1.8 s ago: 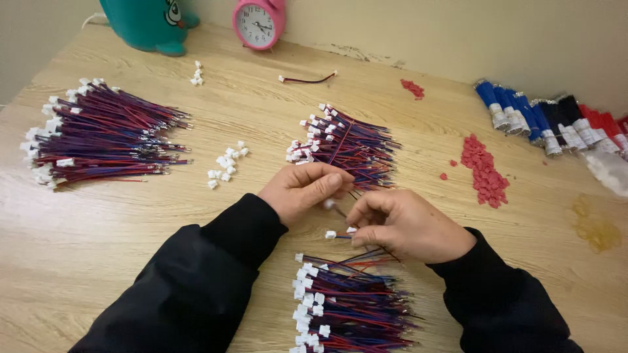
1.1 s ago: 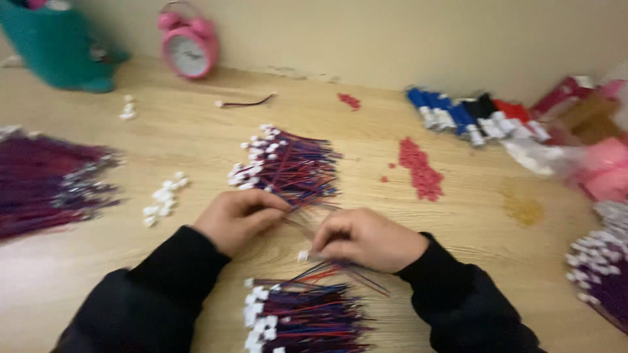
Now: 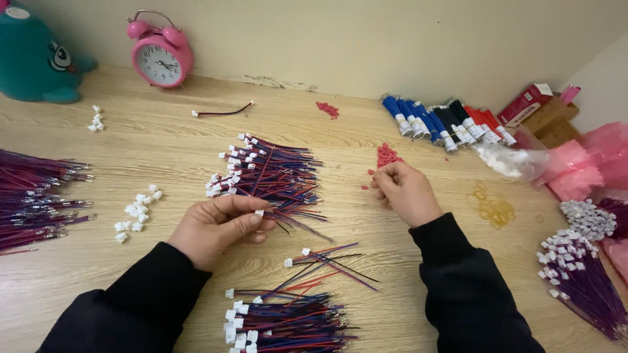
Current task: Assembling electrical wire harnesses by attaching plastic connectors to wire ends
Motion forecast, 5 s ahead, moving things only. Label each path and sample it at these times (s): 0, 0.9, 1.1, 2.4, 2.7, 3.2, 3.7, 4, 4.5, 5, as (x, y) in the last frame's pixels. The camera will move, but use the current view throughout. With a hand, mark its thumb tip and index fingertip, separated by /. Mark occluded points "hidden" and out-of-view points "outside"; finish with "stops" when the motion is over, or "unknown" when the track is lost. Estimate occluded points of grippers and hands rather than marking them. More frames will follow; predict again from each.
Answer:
three-wire harness with white connector: (292, 224) (268, 215) (266, 210) (258, 205) (258, 207) (260, 209) (264, 209) (266, 210) (270, 215) hidden
three-wire harness with white connector: (322, 256) (322, 256) (322, 256) (322, 256) (322, 256) (322, 256) (322, 256) (322, 256) (322, 256) (304, 256)
small red plastic clip: hidden (268, 189) (262, 193) (251, 210) (250, 212) (253, 213) (253, 212) (253, 213) hidden hidden
left hand: (260, 220)/(265, 205) (253, 201)/(256, 189) (253, 200)/(257, 191) (255, 209)/(253, 190) (252, 209)/(251, 189) (256, 212)/(251, 183) (255, 210)/(250, 181) (255, 211)/(251, 183) (262, 201)/(256, 185) (281, 226)/(283, 215)
right hand: (377, 175)/(377, 176) (275, 194)/(270, 182) (265, 204)/(263, 187) (252, 214)/(244, 210) (252, 214)/(240, 209) (256, 218)/(246, 212) (253, 218)/(247, 209) (260, 214)/(247, 208) (280, 204)/(272, 196) (301, 260)/(303, 253)

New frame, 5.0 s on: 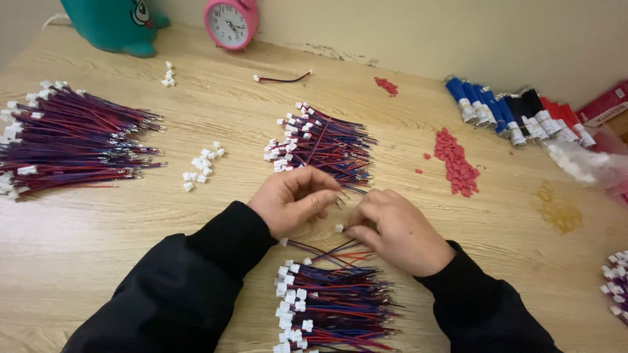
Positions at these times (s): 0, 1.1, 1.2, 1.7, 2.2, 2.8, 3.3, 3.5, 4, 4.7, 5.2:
three-wire harness with white connector: (353, 229) (363, 217) (364, 217) (357, 195) (328, 183) (325, 173) (330, 172) (329, 175) stops
small red plastic clip: hidden hidden hidden hidden (345, 157) (328, 170) (320, 172) stops
left hand: (334, 197)/(337, 187) (330, 203)/(333, 190) (332, 202)/(335, 189) (324, 183)/(325, 172) (314, 172)/(315, 163) (316, 172)/(315, 162) (311, 170)/(312, 161) (309, 167)/(307, 155) (313, 167)/(319, 171) (312, 169)/(316, 178) (309, 168)/(313, 175)
right hand: (350, 233)/(352, 226) (414, 170)/(422, 166) (412, 169)/(420, 167) (420, 161)/(423, 157) (348, 162)/(345, 155) (327, 178)/(327, 161) (324, 172)/(320, 168) stops

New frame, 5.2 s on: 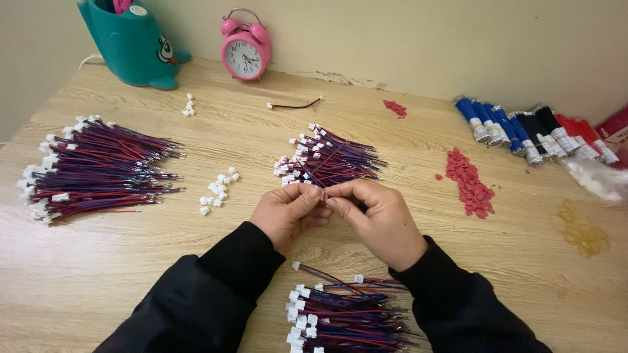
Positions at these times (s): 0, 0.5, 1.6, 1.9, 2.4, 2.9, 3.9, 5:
left hand: (318, 190)/(322, 197) (320, 189)/(322, 197) (321, 187)/(322, 196) (321, 188)/(324, 197) (319, 188)/(322, 196) (325, 199)/(326, 202) (328, 204)/(330, 204) (320, 193)/(325, 199)

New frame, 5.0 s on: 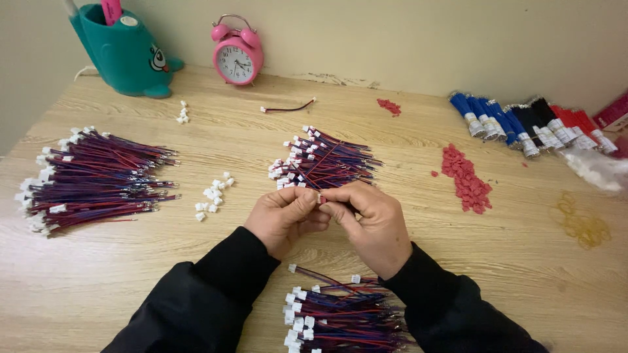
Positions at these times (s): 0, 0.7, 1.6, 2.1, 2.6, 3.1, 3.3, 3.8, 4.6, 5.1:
three-wire harness with white connector: (338, 203) (338, 202) (338, 203) (337, 204) (336, 204) (328, 213) (328, 211) (322, 194) hidden hidden
left hand: (314, 194)/(319, 200) (313, 193)/(317, 199) (313, 195)/(319, 201) (314, 197)/(319, 201) (314, 198)/(317, 200) (321, 204)/(325, 207) (324, 204)/(327, 206) (300, 185)/(292, 186) (312, 209)/(300, 163) (315, 207)/(315, 185)
right hand: (324, 201)/(319, 193) (325, 200)/(322, 191) (327, 202)/(325, 192) (326, 202)/(322, 198) (325, 204)/(320, 198) (328, 211)/(326, 204) (326, 208)/(325, 201) (336, 195)/(336, 190) (329, 202)/(318, 184) (378, 173)/(376, 158)

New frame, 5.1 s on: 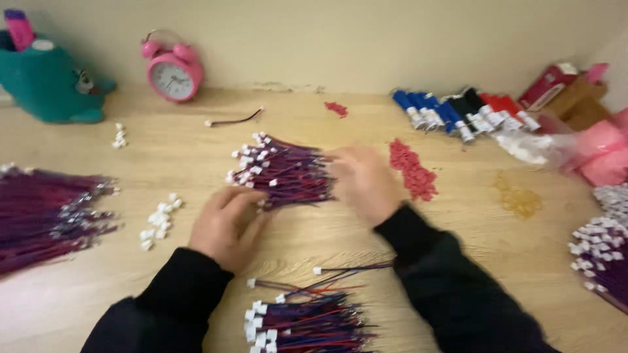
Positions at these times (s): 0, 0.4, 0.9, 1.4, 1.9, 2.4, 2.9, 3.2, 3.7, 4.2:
three-wire harness with white connector: (355, 268) (355, 268) (355, 268) (355, 270) (331, 233) (314, 209) (298, 209) stops
small red plastic clip: hidden hidden hidden hidden (325, 193) (294, 210) (278, 212) (278, 212) (275, 216) hidden
left hand: (269, 217)/(266, 196) (256, 288)/(258, 268) (273, 213)/(273, 205) (314, 279)/(316, 265) (293, 244)/(298, 232) (286, 212)/(290, 208) (273, 206)/(272, 198) (275, 206)/(272, 197) (277, 209)/(272, 193) (282, 210)/(279, 197)
right hand: (328, 175)/(325, 161) (382, 172)/(383, 168) (386, 169)/(388, 168) (382, 162)/(378, 152) (323, 202)/(321, 184) (293, 217)/(289, 204) (279, 215)/(273, 206) (279, 216)/(271, 206) (277, 220)/(270, 211) (279, 221)/(276, 213)

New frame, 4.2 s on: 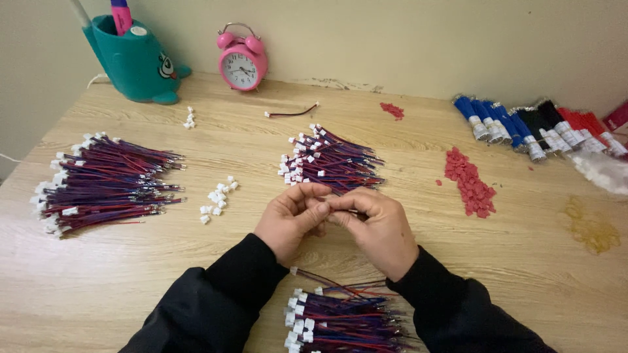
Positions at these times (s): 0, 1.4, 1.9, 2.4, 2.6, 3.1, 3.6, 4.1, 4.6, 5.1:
three-wire harness with white connector: (328, 282) (313, 272) (344, 223) (345, 204) (346, 206) (344, 204) (327, 200) (330, 195) (332, 200) (334, 202)
small red plastic clip: hidden hidden hidden hidden hidden hidden (329, 193) (316, 197) stops
left hand: (330, 204)/(328, 191) (316, 197)/(316, 185) (311, 202)/(316, 196) (312, 198)/(320, 193) (315, 201)/(321, 195) (317, 195)/(319, 190) (317, 194)/(318, 190) (312, 189)/(312, 179) (314, 189)/(319, 199) (313, 190)/(316, 200)
right hand: (328, 214)/(326, 205) (309, 273)/(330, 268) (362, 251)/(363, 239) (437, 182)/(443, 176) (433, 179)/(436, 182) (373, 193)/(373, 182) (327, 202)/(325, 183) (314, 200)/(312, 190) stops

